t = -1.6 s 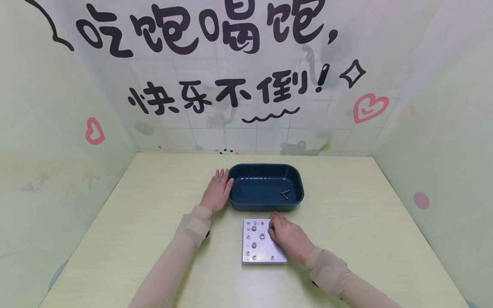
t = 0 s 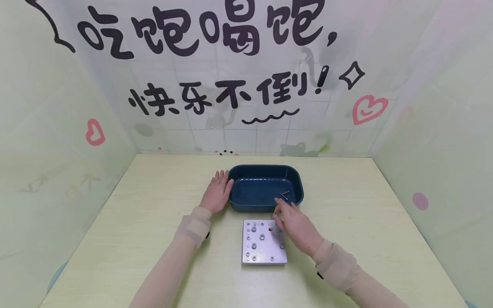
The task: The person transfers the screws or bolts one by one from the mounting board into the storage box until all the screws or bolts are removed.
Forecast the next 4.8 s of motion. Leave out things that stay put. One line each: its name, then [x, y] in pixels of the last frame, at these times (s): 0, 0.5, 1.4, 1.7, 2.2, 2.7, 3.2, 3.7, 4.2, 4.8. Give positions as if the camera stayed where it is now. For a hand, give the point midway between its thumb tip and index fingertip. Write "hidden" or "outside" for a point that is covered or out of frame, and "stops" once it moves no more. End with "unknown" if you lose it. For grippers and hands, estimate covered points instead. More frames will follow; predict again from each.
small silver bolt: [275, 216] [287, 190] [283, 191] [283, 194] [284, 196] [285, 199] stops
right hand: [268, 210] [280, 185] [276, 189] [275, 191] [275, 191] [271, 197] [264, 215] [260, 227] [256, 233] [254, 236]

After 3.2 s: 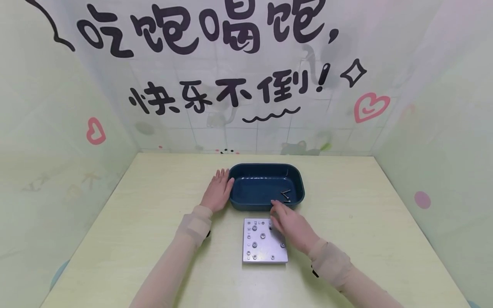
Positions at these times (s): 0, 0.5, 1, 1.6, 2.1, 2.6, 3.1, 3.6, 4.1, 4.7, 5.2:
large silver bolt: [263, 236] [263, 236] [263, 236] [262, 235] [263, 235] [263, 235] [264, 228] [277, 204] [283, 194] stops
right hand: [264, 214] [261, 226] [257, 232] [254, 235] [255, 235] [257, 234] [259, 227] [271, 203] [277, 193] [280, 186] [276, 188]

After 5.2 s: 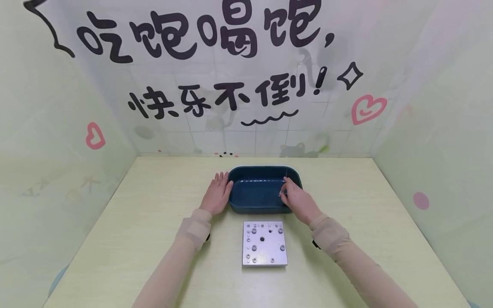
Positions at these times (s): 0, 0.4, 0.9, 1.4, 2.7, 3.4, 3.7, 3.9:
right hand: [275, 190] [275, 192] [275, 193] [271, 202] [250, 230] [240, 241] stops

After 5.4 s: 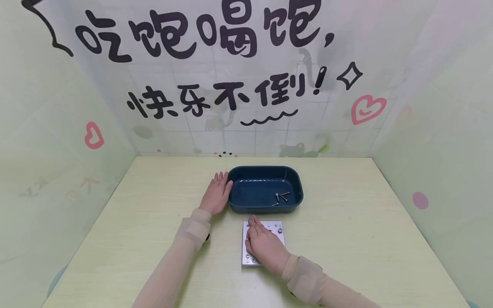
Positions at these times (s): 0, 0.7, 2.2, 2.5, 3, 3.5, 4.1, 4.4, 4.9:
small silver bolt: [248, 238] [248, 238] [260, 214] [264, 208] [273, 197] [280, 193] [282, 194] [282, 195] hidden
right hand: [243, 236] [242, 236] [255, 212] [260, 206] [268, 194] [275, 190] [276, 191] [276, 192] [276, 195]

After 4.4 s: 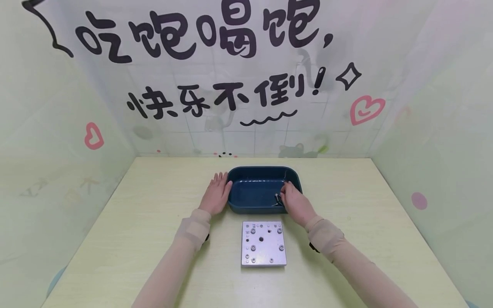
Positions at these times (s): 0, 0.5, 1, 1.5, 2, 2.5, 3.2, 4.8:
right hand: [275, 192] [275, 195] [268, 209] [265, 214] [258, 224] [252, 236] [241, 253] [242, 248]

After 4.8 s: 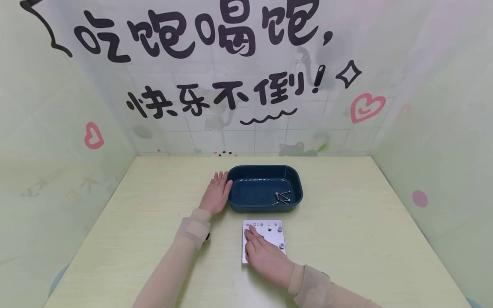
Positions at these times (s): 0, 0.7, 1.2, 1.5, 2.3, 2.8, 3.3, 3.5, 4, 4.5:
small silver bolt: [247, 254] [248, 253] [248, 253] [248, 253] [257, 227] [267, 206] [273, 196] [275, 194] stops
right hand: [242, 247] [243, 248] [243, 248] [243, 248] [252, 223] [263, 204] [269, 194] [269, 192] stops

